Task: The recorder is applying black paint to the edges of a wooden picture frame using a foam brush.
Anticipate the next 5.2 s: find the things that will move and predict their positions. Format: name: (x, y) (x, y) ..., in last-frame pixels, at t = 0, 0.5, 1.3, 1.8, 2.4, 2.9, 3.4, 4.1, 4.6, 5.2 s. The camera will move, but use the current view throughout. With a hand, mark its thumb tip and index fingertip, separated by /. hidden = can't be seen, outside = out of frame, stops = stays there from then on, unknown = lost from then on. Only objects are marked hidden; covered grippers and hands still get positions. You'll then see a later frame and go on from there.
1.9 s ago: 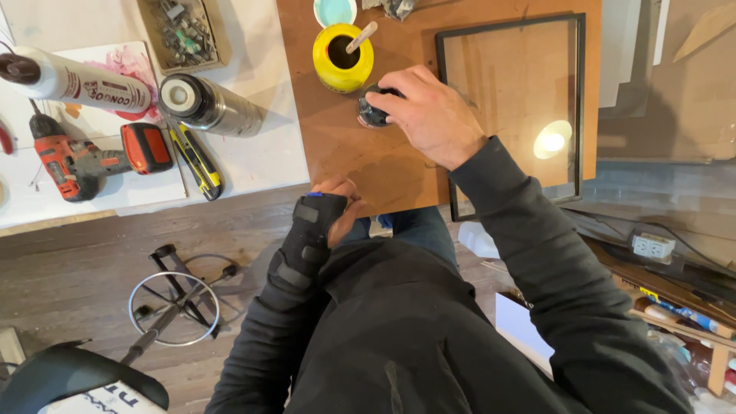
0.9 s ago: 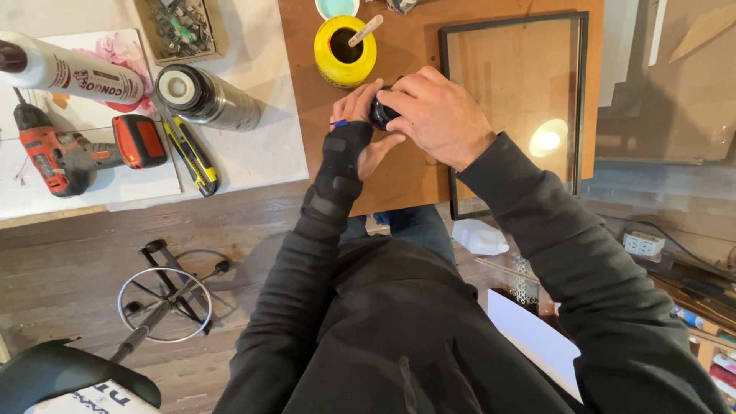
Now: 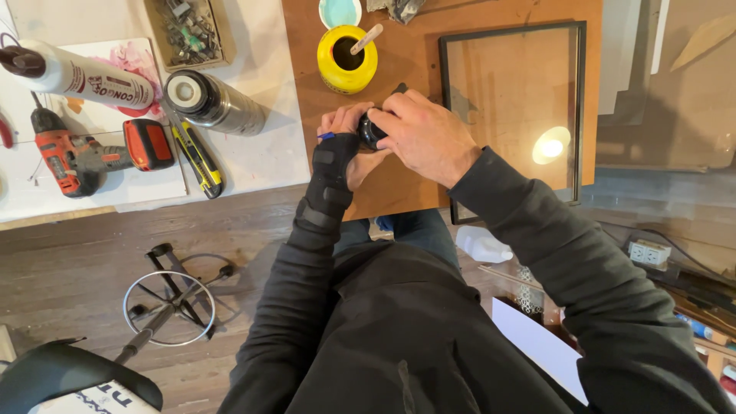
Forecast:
small black paint bottle with cap: (371, 129) (371, 129) (374, 132) (373, 131) (369, 128) (371, 132) (369, 131) (370, 131) (344, 112) (344, 112)
stained gray rag: (397, 9) (397, 9) (397, 9) (397, 9) (397, 9) (397, 9) (397, 9) (397, 9) outside (413, 265)
left hand: (392, 149)/(371, 106) (388, 148)/(371, 106) (390, 152)/(369, 107) (387, 150)/(367, 108) (380, 148)/(362, 108) (381, 154)/(361, 108) (388, 148)/(366, 110) (374, 157)/(357, 105) (344, 202)/(314, 162) (406, 269)/(410, 231)
right hand: (381, 149)/(374, 116) (391, 141)/(368, 129) (376, 156)/(384, 113) (374, 154)/(383, 112) (369, 148)/(388, 116) (389, 89)/(398, 94) (373, 151)/(379, 116) (411, 49)/(425, 14) outside (423, 257)/(435, 260)

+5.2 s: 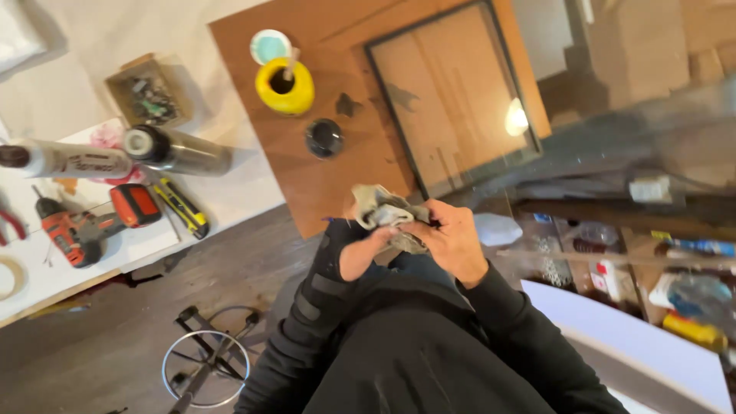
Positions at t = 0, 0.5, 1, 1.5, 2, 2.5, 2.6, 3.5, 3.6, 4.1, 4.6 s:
stained gray rag: (391, 221) (421, 348) outside (389, 398) (282, 324) (330, 274) (345, 262) (385, 231) (388, 227) (402, 220) (326, 275)
black picture frame: (452, 98) (452, 98) (452, 98) (452, 98) (452, 98) (452, 98) (452, 98) (435, 50) stops
left hand: (390, 231)/(386, 198) (405, 323)/(402, 310) (413, 386)/(415, 373) (373, 362)/(380, 347) (279, 311)/(283, 292) (320, 274)/(316, 264) (335, 267)/(331, 258) (374, 241)/(367, 234) (378, 239)/(370, 230) (382, 228)/(384, 214) (306, 265)/(308, 251)
right hand: (408, 222)/(421, 224) (439, 311)/(444, 310) (442, 361)/(438, 354) (408, 331)/(406, 332) (495, 241)/(451, 220) (527, 173)/(475, 167) (525, 164)/(475, 165) (501, 125)/(467, 135) (498, 135)/(470, 141) (418, 236)/(418, 229) (371, 264)/(388, 259)

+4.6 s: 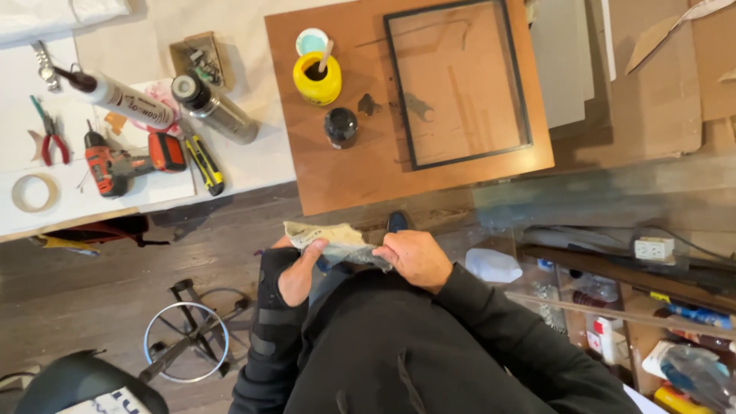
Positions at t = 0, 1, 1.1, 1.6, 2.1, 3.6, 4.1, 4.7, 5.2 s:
stained gray rag: (337, 246) (307, 234) (317, 237) (326, 236) (351, 229) (346, 180) (357, 175) stops
brown wooden board: (411, 93) (411, 93) (411, 93) (411, 93) (411, 93) (411, 93) (411, 93) (426, 92) (426, 91)
left hand: (319, 239)/(323, 228) (290, 234)/(295, 221) (304, 234)/(309, 220) (323, 235)/(329, 227) (325, 231)/(328, 216) (339, 227)/(336, 207) (317, 203)/(303, 194) (305, 187)/(308, 189) (306, 186)/(309, 192)
right hand: (377, 252)/(394, 251) (391, 219)/(381, 217) (383, 217)/(374, 215) (346, 246)/(339, 229) (349, 233)/(342, 215) (369, 185)/(376, 167) (563, 114)/(569, 114) (560, 105)/(541, 113) (559, 107)/(544, 121)

